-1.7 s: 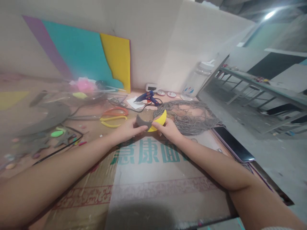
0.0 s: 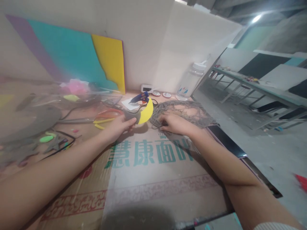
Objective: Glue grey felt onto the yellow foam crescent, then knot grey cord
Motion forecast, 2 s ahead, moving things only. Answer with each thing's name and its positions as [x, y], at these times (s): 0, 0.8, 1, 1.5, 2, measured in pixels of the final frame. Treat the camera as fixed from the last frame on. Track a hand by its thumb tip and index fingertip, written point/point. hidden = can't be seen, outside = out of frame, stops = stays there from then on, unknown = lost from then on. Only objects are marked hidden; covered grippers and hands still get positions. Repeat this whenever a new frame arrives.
right hand: [160, 130]/[160, 124] [160, 123]/[157, 123] [154, 125]/[151, 119] [176, 113]/[171, 112] [170, 138]/[165, 127]

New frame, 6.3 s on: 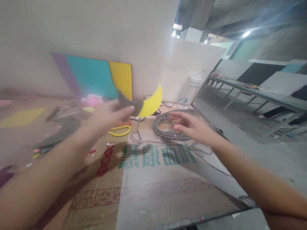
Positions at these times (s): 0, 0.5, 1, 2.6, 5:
yellow foam crescent with grey felt: [143, 107] [150, 123] [151, 127] [147, 122] [136, 123]
left hand: [133, 106]/[128, 112] [146, 125]/[142, 130] [147, 129]/[144, 131] [144, 125]/[141, 131] [147, 136]/[143, 140]
right hand: [172, 127]/[168, 116] [146, 137]/[146, 137] [153, 126]/[154, 129] [148, 132]/[155, 132] [204, 129]/[205, 133]

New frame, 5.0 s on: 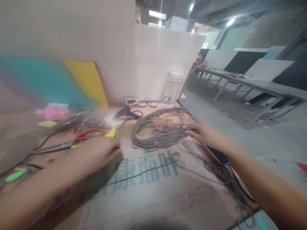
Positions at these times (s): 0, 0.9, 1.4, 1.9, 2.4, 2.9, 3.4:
yellow foam crescent with grey felt: [110, 134] [108, 140] stops
scissors with red and yellow handles: [76, 142] hidden hidden [202, 135] [242, 151] [230, 151] [216, 145]
bundle of grey cord: [162, 128] [159, 130] [164, 130] [187, 143] [162, 128] stops
right hand: [187, 133]/[189, 136] [176, 136]/[179, 140] [197, 125]/[196, 127] [197, 136]/[188, 116] [237, 155]/[224, 146] [229, 158]/[222, 157] [212, 144]/[220, 155]

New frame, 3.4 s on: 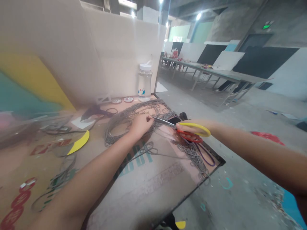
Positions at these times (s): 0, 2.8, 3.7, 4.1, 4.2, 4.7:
bundle of grey cord: [136, 121] [142, 121] [134, 122] stops
left hand: [152, 119]/[152, 122] [135, 122]/[136, 124] [152, 121]/[152, 121] [151, 120]/[152, 121] [151, 118]/[153, 119] [157, 116]/[155, 111]
right hand: [175, 127]/[184, 135] [161, 116]/[158, 117] [157, 120]/[155, 119] [160, 114]/[157, 116] [161, 112]/[159, 113] [157, 111]/[156, 113]

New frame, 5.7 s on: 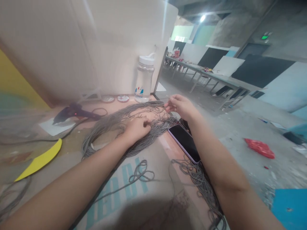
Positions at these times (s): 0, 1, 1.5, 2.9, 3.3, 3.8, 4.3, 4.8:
bundle of grey cord: [130, 127] [131, 125] [139, 129] [134, 130] [132, 130] [120, 147] [118, 146] [124, 136]
left hand: [150, 125]/[151, 126] [164, 112]/[162, 113] [156, 102]/[156, 103] [137, 98]/[136, 101] [111, 67]/[108, 70] [150, 65]/[146, 74] [117, 106]/[119, 113] [78, 130]/[76, 138]
right hand: [168, 98]/[170, 102] [171, 97]/[173, 100] [174, 95]/[173, 99] [158, 115]/[156, 113] [160, 114]/[159, 115] [123, 95]/[121, 93] [201, 77]/[186, 95] [130, 120]/[131, 126]

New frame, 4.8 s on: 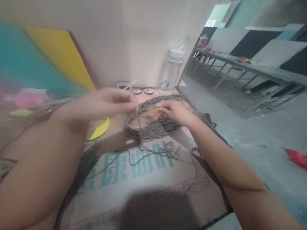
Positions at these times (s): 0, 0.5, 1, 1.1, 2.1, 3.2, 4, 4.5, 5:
left hand: [138, 107]/[132, 114] [141, 112]/[144, 114] [150, 119]/[156, 121] [150, 118]/[153, 120] [148, 116]/[151, 116] [153, 119]/[156, 117] [153, 119]/[149, 122] [152, 119]/[148, 122] [151, 117]/[151, 120]
right hand: [160, 109]/[160, 114] [158, 120]/[155, 120] [157, 121]/[157, 124] [157, 124]/[156, 126] [156, 119]/[155, 119] [158, 119]/[155, 119] [175, 97]/[175, 100] [238, 45]/[238, 35] [293, 34]/[289, 26]

